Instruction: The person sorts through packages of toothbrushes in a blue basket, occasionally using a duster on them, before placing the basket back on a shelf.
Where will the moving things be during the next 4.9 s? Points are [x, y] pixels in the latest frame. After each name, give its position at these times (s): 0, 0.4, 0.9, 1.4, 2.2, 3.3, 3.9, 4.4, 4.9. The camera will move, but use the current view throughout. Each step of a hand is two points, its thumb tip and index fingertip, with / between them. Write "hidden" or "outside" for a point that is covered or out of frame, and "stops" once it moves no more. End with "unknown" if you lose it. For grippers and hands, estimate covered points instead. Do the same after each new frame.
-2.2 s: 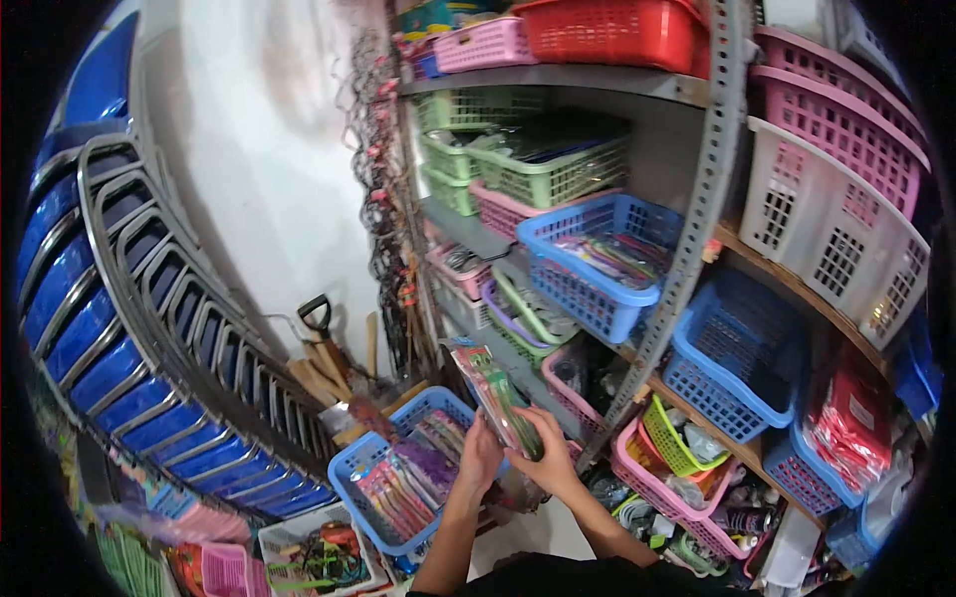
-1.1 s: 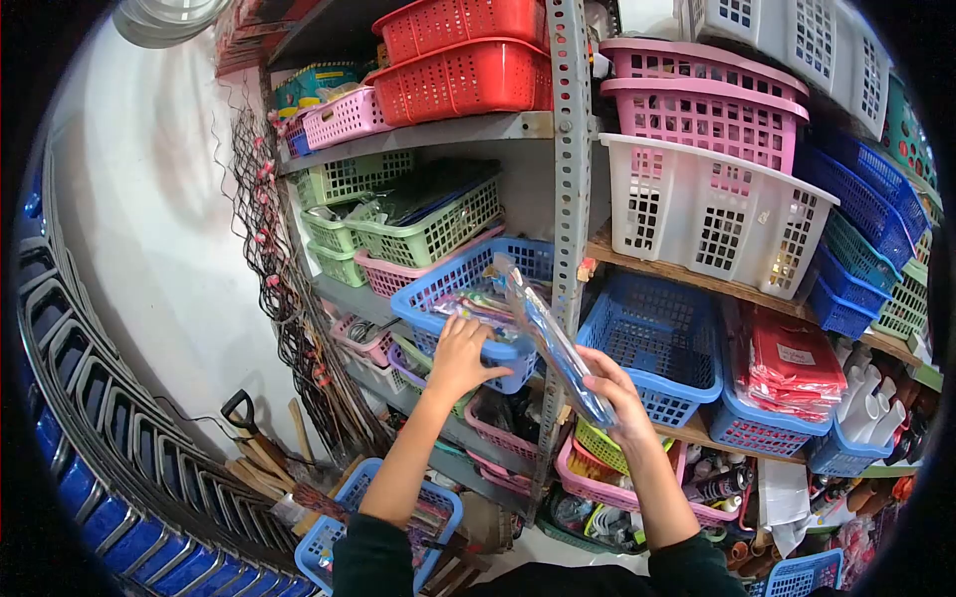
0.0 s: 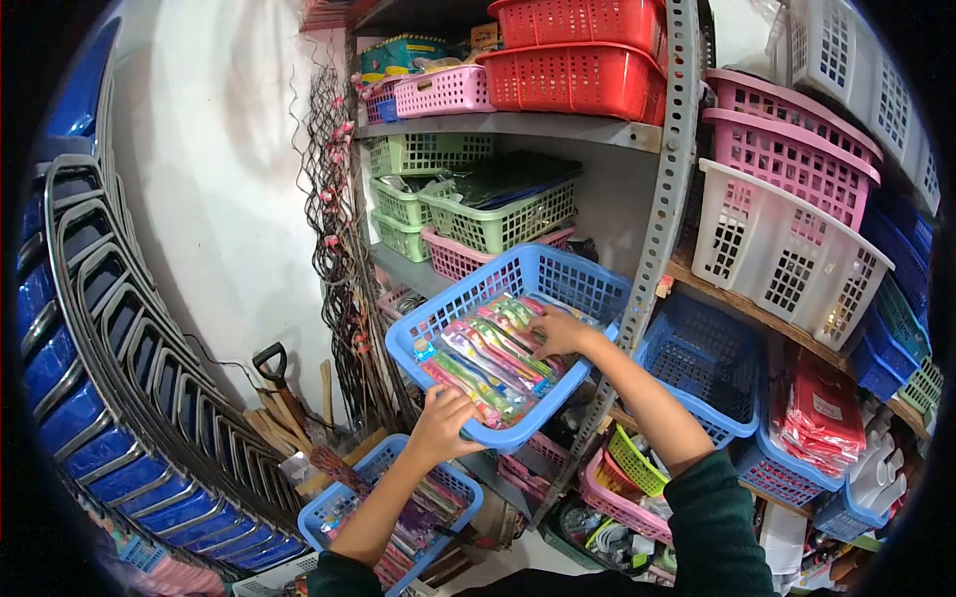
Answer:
blue plastic basket: [508, 340] [510, 342] [530, 310] [561, 294] stops
purple and brown duster: [366, 490] [366, 490] [366, 490] [366, 490] [366, 490] [410, 436] [438, 440] [423, 448] [353, 520]
bunch of clear multicolored toothbrush packs: [404, 484] [404, 484] [404, 484] [404, 484] [404, 484] [404, 484] [410, 481] [378, 486] [332, 509]
left hand: [488, 443]/[475, 419] [495, 439]/[479, 411] [522, 390]/[519, 363] [566, 346]/[566, 321] [458, 528]/[445, 509] [435, 497]/[410, 495] [443, 494]/[421, 495] [394, 506]/[380, 491] [322, 530]/[339, 517]
right hand: [535, 363]/[524, 334] [541, 365]/[529, 331] [521, 389]/[532, 367] [574, 345]/[574, 332] [443, 516]/[438, 490] [495, 499]/[491, 481] [517, 503]/[515, 485] [507, 502]/[509, 487] [447, 467]/[443, 452]

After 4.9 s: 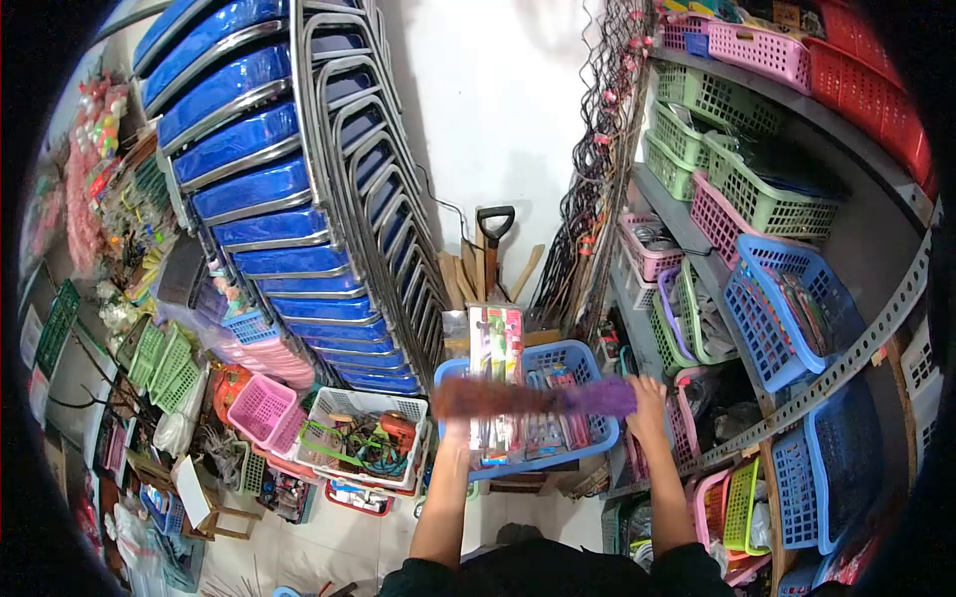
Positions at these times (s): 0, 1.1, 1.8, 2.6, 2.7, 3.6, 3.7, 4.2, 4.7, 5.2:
purple and brown duster: [541, 398] [541, 388] [547, 357] [527, 364] [527, 373] [527, 373] [527, 373] [528, 373] [523, 370] [538, 364]
bunch of clear multicolored toothbrush packs: [494, 376] [483, 378] [502, 395] [486, 410] [482, 411] [518, 386] [527, 384] [489, 376] [473, 407] [475, 407]
left hand: [464, 388]/[488, 386] [442, 389]/[475, 375] [470, 387]/[502, 379] [458, 405]/[486, 397] [455, 405]/[482, 397] [504, 398]/[520, 393] [506, 394]/[514, 384] [486, 397]/[507, 394] [461, 410]/[476, 403] [453, 410]/[471, 396]
right hand: [619, 398]/[625, 382] [624, 392]/[627, 375] [624, 381]/[631, 370] [546, 431]/[558, 417] [543, 437]/[556, 426] [542, 414]/[533, 399] [549, 409]/[545, 392] [499, 437]/[495, 410] [541, 422]/[549, 392] [564, 420]/[577, 396]

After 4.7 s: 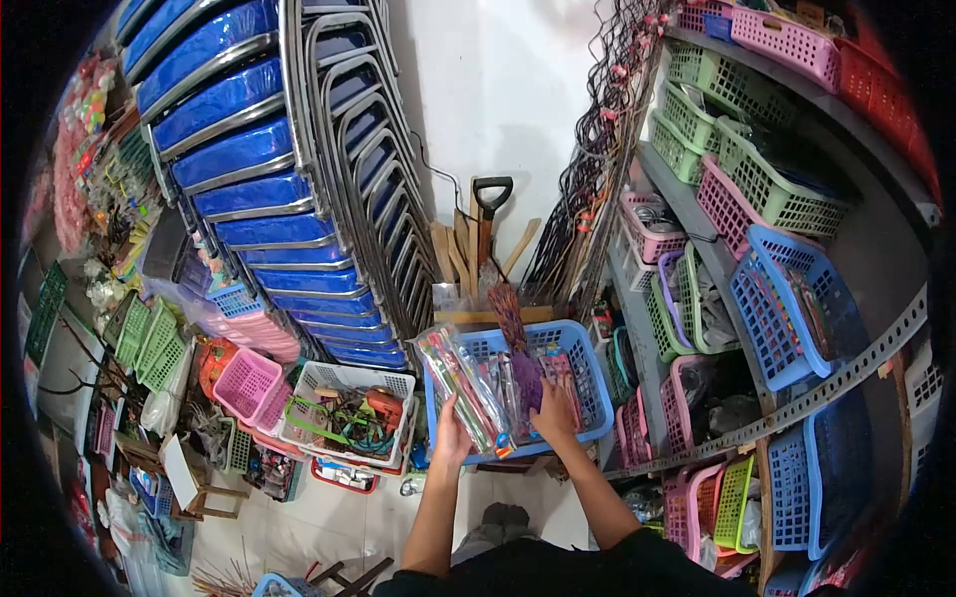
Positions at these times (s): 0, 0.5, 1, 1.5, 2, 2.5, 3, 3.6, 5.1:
purple and brown duster: [518, 351] [533, 344] [515, 391] [515, 357] [516, 339] [522, 316] [516, 348] [505, 433] [576, 370]
bunch of clear multicolored toothbrush packs: [465, 391] [467, 392] [456, 376] [460, 376] [464, 385] [465, 392] [468, 394] [456, 385] [694, 365]
left hand: [451, 394]/[468, 385] [444, 393]/[463, 379] [429, 381]/[454, 370] [430, 373]/[458, 363] [436, 372]/[464, 366] [437, 377]/[469, 367] [437, 382]/[463, 373] [430, 392]/[453, 385] [593, 375]/[622, 371]
right hand: [535, 406]/[544, 375] [558, 405]/[573, 380] [604, 383]/[602, 362] [611, 371]/[607, 355] [605, 365]/[608, 352] [609, 369]/[612, 354] [608, 374]/[611, 359] [591, 406]/[588, 391] [603, 431]/[650, 380]

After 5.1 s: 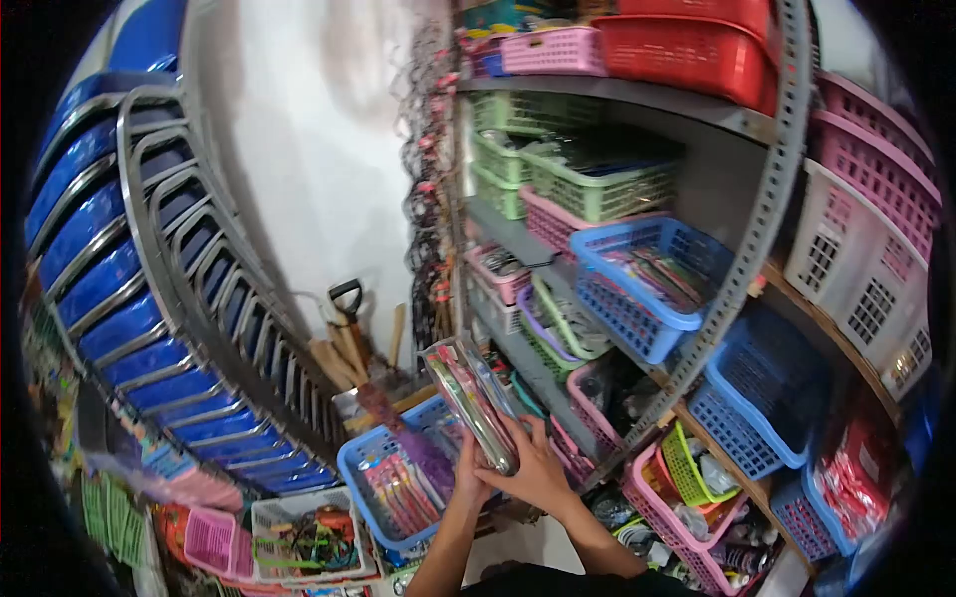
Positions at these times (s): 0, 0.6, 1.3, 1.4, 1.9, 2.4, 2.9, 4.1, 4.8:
blue plastic basket: [650, 284] [650, 284] [622, 296] [609, 299] [574, 319] [574, 321] [600, 303] [645, 282] [645, 282]
bunch of clear multicolored toothbrush packs: [472, 403] [780, 302] [808, 256] [820, 229] [665, 270] [685, 272] [685, 272] [685, 272] hidden
left hand: [462, 429]/[490, 415] [645, 351]/[641, 307] [624, 362]/[613, 341] [608, 374]/[597, 354] [542, 413]/[509, 391] [543, 410]/[509, 388] [583, 365]/[582, 356] [588, 405]/[597, 362] [427, 505]/[405, 490]
right hand: [483, 472]/[505, 415] [669, 412]/[698, 364] [694, 362]/[712, 315] [689, 345]/[704, 297] [633, 314]/[632, 285] [631, 340]/[631, 300] [584, 371]/[597, 367] [594, 396]/[611, 362] [452, 486]/[454, 469]

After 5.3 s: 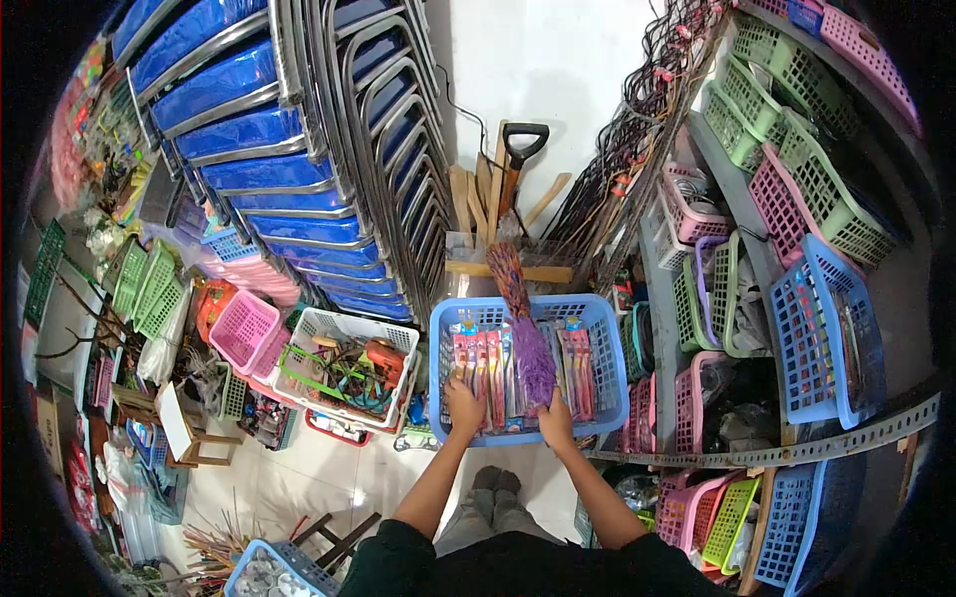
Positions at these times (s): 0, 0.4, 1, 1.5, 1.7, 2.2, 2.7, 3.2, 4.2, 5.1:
purple and brown duster: [524, 328] [525, 329] [528, 326] [506, 397] [519, 404] [529, 389] [540, 361] [568, 297] [574, 320] [545, 376]
bunch of pink toothbrush packs: [471, 366] [478, 370] [464, 345] [431, 314] [441, 324] [455, 325] [477, 341] [476, 349] [445, 364] [463, 374]
left hand: [481, 394]/[453, 375] [484, 395]/[468, 389] [463, 369]/[465, 350] [400, 358]/[435, 346] [415, 372]/[457, 340] [425, 373]/[457, 346] [445, 388]/[495, 365] [443, 385]/[484, 355] [418, 381]/[465, 354] [428, 396]/[468, 357]
right hand: [542, 406]/[555, 384] [541, 406]/[555, 386] [538, 397]/[549, 383] [621, 376]/[625, 357] [638, 374]/[636, 353] [642, 359]/[646, 343] [642, 351]/[649, 335] [654, 341]/[657, 338] [651, 369]/[651, 352] [648, 371]/[649, 359]

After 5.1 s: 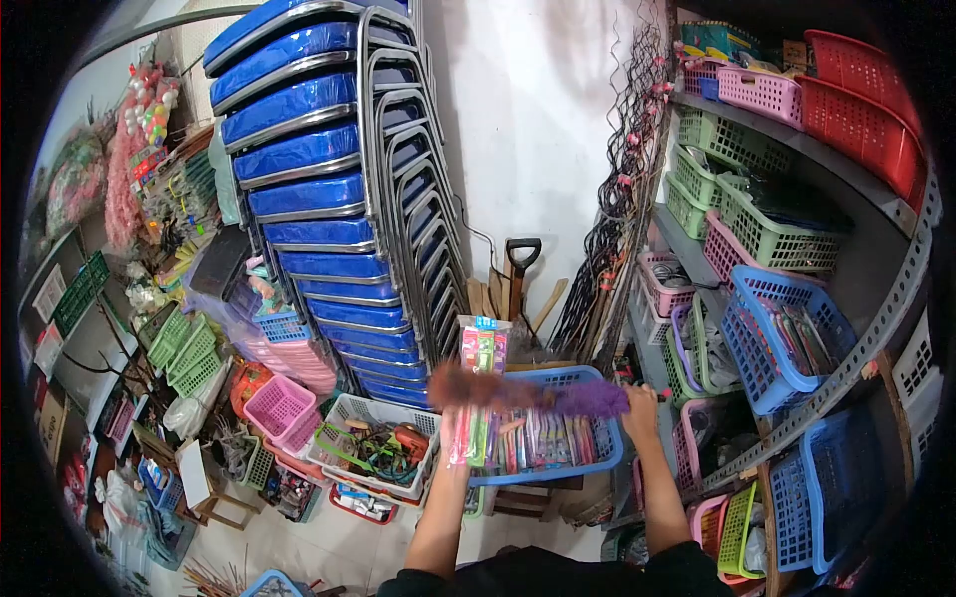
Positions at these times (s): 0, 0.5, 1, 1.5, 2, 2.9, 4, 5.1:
blue plastic basket: [787, 337] [787, 337] [787, 337] [787, 337] [787, 337] [787, 337] [775, 327] [767, 333]
purple and brown duster: [535, 396] [539, 360] [528, 398] [530, 373] [524, 389] [572, 375] stops
bunch of pink toothbrush packs: [478, 391] [475, 398] [472, 388] [477, 407] [479, 421] [669, 371] [801, 316] [739, 337]
left hand: [454, 397]/[481, 376] [456, 399]/[483, 380] [455, 386]/[485, 368] [460, 420]/[482, 404] [464, 418]/[486, 406] [645, 397]/[657, 384] [752, 399]/[763, 378] [716, 411]/[735, 392]
right hand: [620, 398]/[621, 390] [614, 396]/[616, 392] [611, 399]/[612, 391] [566, 435]/[570, 428] [543, 446]/[554, 433] [658, 423]/[688, 390] [796, 369]/[816, 333] [732, 379]/[733, 354]

